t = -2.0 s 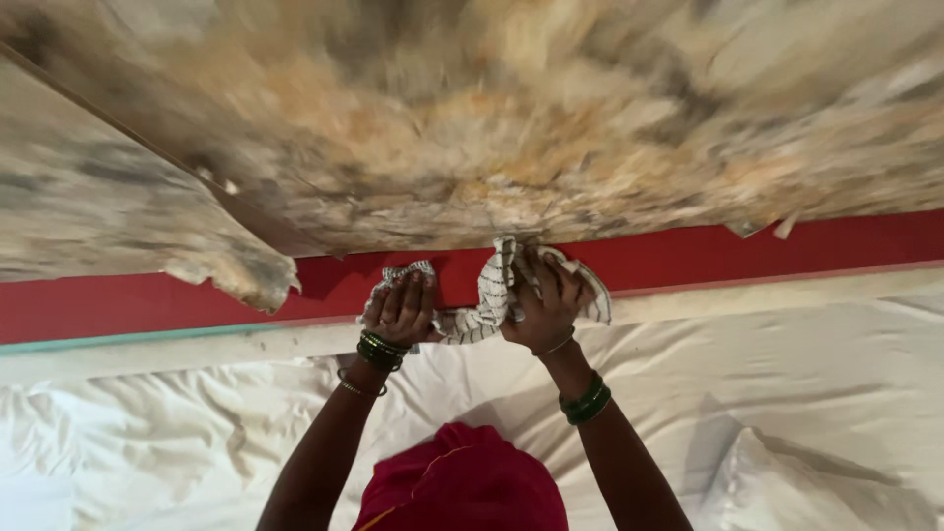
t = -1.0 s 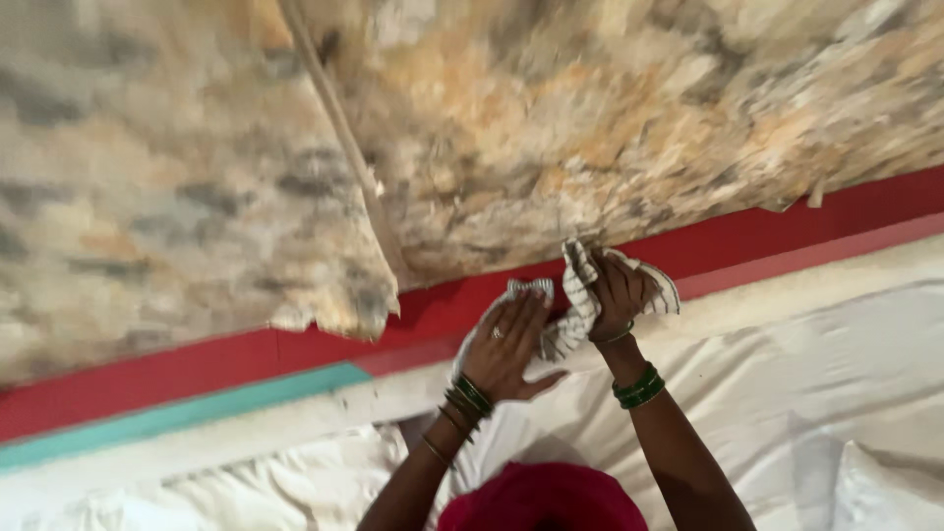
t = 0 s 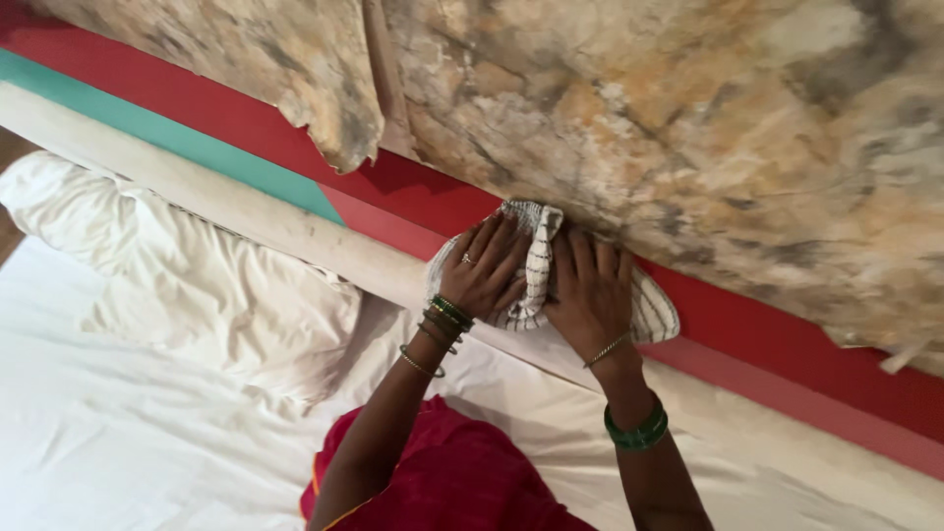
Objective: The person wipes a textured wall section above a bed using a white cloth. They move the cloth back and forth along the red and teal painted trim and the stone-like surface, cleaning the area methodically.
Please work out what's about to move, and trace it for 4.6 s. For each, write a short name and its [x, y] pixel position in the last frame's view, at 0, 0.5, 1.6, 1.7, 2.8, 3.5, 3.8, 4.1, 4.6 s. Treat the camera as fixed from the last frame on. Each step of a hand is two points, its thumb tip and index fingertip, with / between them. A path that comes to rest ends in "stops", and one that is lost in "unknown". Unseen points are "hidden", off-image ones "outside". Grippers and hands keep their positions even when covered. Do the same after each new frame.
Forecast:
white striped cloth: [538, 270] [512, 246] [511, 290] [484, 263] [573, 268] [589, 265] [558, 257] [530, 250] [528, 251]
left hand: [525, 273]/[524, 229] [509, 279]/[494, 214] [497, 282]/[503, 248] [463, 263]/[457, 227] [566, 292]/[578, 249] [578, 318]/[587, 259] [541, 290]/[547, 238] [518, 259]/[516, 222] [507, 268]/[512, 244]
right hand: [543, 292]/[556, 235] [518, 263]/[528, 233] [520, 301]/[539, 257] [479, 278]/[501, 234] [580, 262]/[599, 243] [597, 267]/[614, 247] [565, 259]/[581, 230] [542, 250]/[552, 216] [528, 249]/[542, 229]

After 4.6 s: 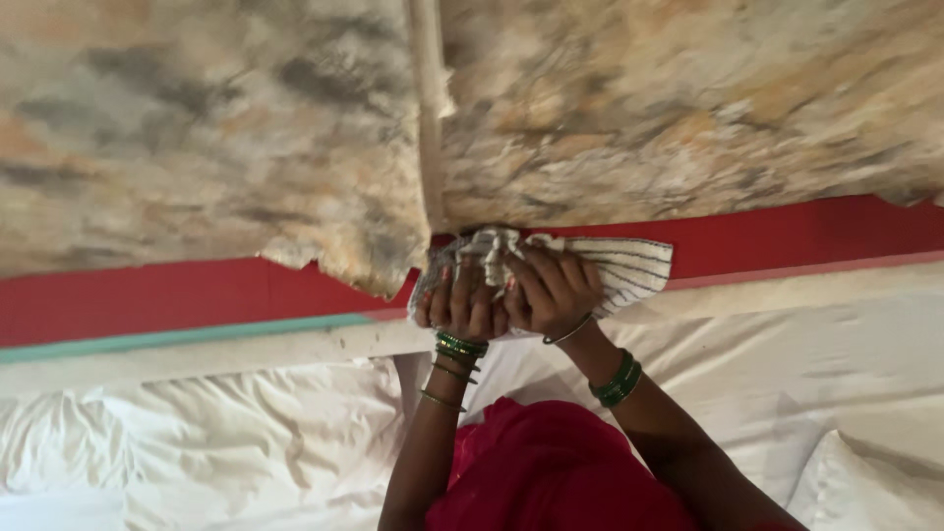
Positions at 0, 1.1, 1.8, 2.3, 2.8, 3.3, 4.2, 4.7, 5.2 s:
white striped cloth: [509, 273] [694, 249] [517, 323] [515, 336] [642, 258] [647, 247] [621, 230] [890, 194] [910, 189]
left hand: [499, 297]/[487, 273] [696, 278]/[681, 247] [525, 336]/[494, 323] [539, 347]/[491, 327] [638, 291]/[624, 252] [656, 282]/[646, 241] [640, 264]/[615, 222] [911, 226]/[868, 181] [928, 228]/[896, 182]
right hand: [512, 276]/[510, 249] [717, 235]/[709, 215] [510, 343]/[510, 319] [530, 342]/[505, 330] [661, 272]/[674, 235] [678, 262]/[671, 222] [634, 256]/[635, 220] [932, 196]/[922, 159] outside

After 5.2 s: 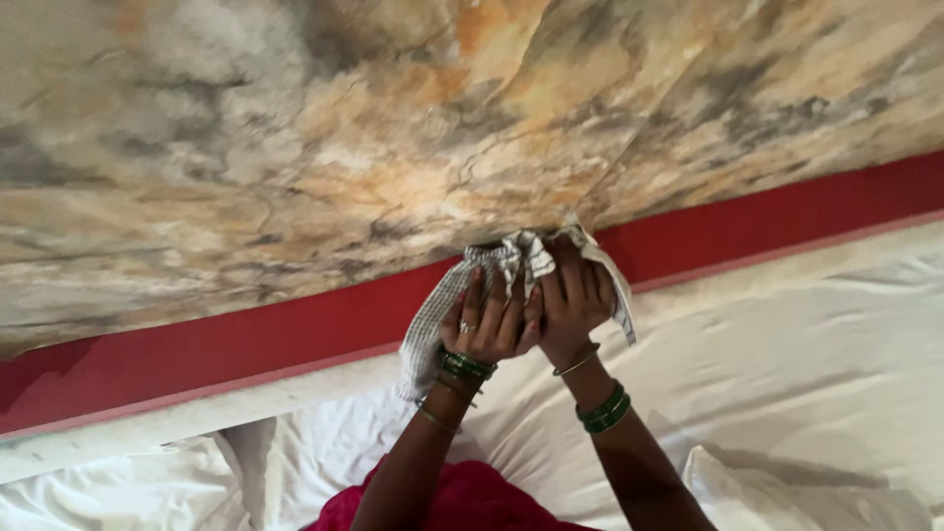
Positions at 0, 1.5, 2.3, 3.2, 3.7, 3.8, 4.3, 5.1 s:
white striped cloth: [516, 276] [494, 290] [502, 302] [431, 315] [521, 315] [522, 316] [516, 381] [431, 384]
left hand: [535, 311]/[517, 268] [526, 324]/[506, 286] [523, 336]/[514, 298] [455, 347]/[437, 312] [546, 343]/[525, 305] [550, 349]/[529, 310] [513, 402]/[507, 382] [450, 419]/[427, 388]
right hand: [536, 281]/[542, 243] [514, 291]/[517, 268] [519, 304]/[525, 285] [443, 313]/[452, 291] [535, 311]/[538, 292] [542, 318]/[544, 296] [521, 362]/[504, 347] [426, 403]/[438, 378]

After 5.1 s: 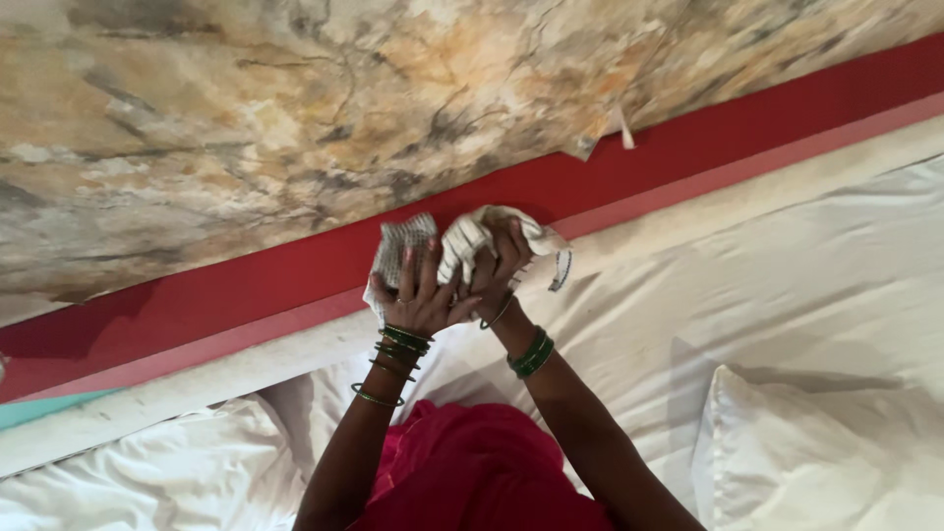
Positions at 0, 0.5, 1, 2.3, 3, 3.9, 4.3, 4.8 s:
white striped cloth: [457, 254] [558, 203] [567, 205] [588, 193] [629, 176] [461, 242] [540, 197] [546, 204]
left hand: [477, 298]/[451, 270] [573, 239]/[546, 199] [566, 234]/[554, 205] [590, 225]/[568, 175] [628, 217]/[617, 166] [456, 259]/[426, 237] [537, 216]/[513, 183] [541, 227]/[523, 192]
right hand: [458, 257]/[467, 236] [584, 211]/[581, 170] [588, 198]/[595, 150] [592, 201]/[587, 161] [633, 180]/[643, 140] [456, 259]/[453, 218] [542, 201]/[542, 162] [544, 201]/[546, 162]

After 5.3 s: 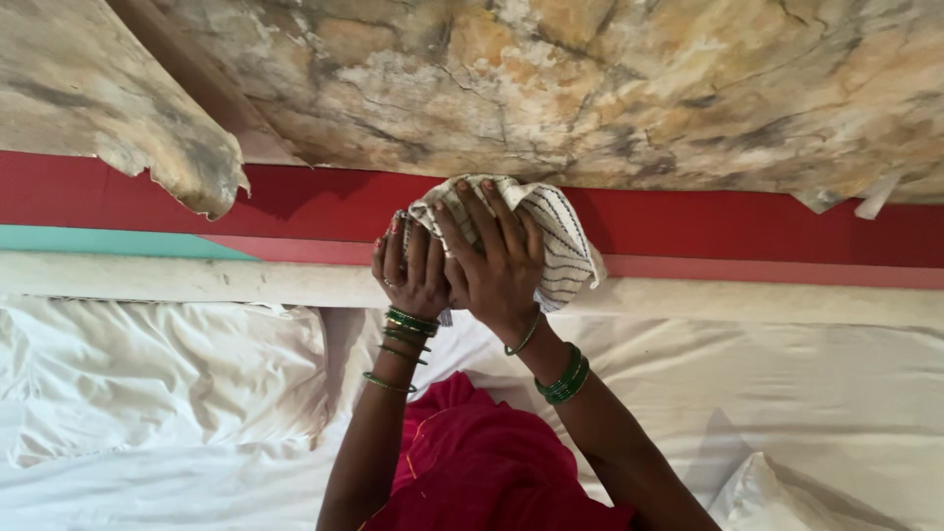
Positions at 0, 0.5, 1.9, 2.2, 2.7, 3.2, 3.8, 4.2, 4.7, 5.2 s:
white striped cloth: [479, 239] [543, 241] [558, 233] [491, 252] [555, 260] [538, 279] [504, 219] [625, 199] [674, 201] [579, 225]
left hand: [452, 256]/[434, 224] [541, 267]/[522, 232] [544, 263]/[544, 235] [470, 275]/[456, 257] [502, 283]/[511, 262] [500, 294]/[523, 275] [483, 253]/[474, 212] [607, 246]/[604, 187] [641, 245]/[649, 200] [546, 262]/[545, 226]
right hand: [452, 248]/[442, 205] [545, 239]/[549, 205] [571, 250]/[572, 208] [468, 274]/[493, 234] [553, 254]/[630, 238] [528, 269]/[566, 251] [496, 225]/[513, 202] [628, 201]/[649, 161] [685, 187]/[710, 160] [556, 222]/[596, 196]

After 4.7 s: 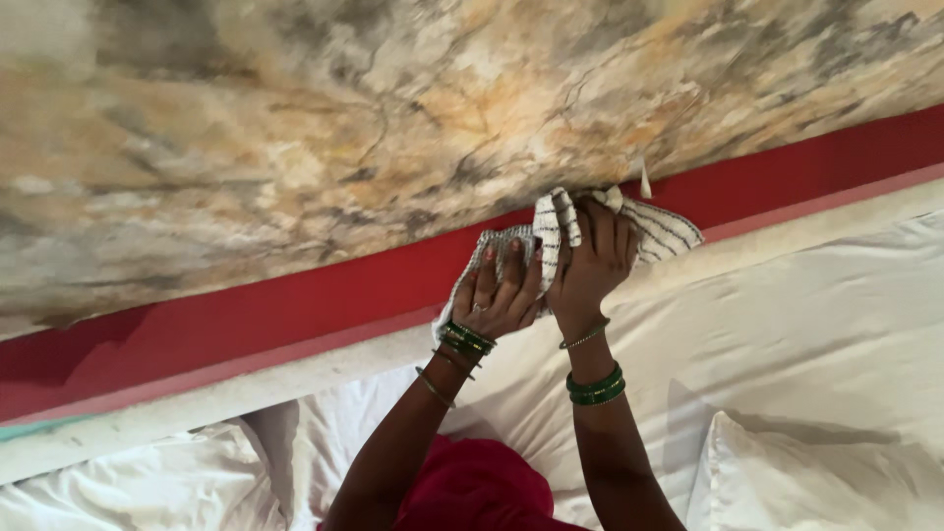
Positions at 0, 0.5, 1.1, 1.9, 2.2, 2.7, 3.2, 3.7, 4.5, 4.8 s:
white striped cloth: [555, 243] [481, 283] [415, 276] [495, 273] [435, 322] [497, 301] [614, 243] [635, 193] [597, 191] [604, 193]
left hand: [541, 287]/[534, 246] [465, 321]/[453, 289] [429, 320]/[420, 285] [482, 311]/[481, 280] [415, 347]/[410, 329] [485, 326]/[500, 300] [602, 286]/[587, 232] [676, 243]/[665, 171] [614, 242]/[623, 185] [604, 234]/[619, 189]
right hand: [558, 232]/[573, 202] [454, 292]/[485, 257] [416, 277]/[429, 236] [491, 268]/[518, 255] [430, 315]/[450, 298] [478, 316]/[491, 286] [655, 229]/[655, 196] [628, 200]/[649, 172] [590, 172]/[612, 167] [599, 172]/[624, 168]

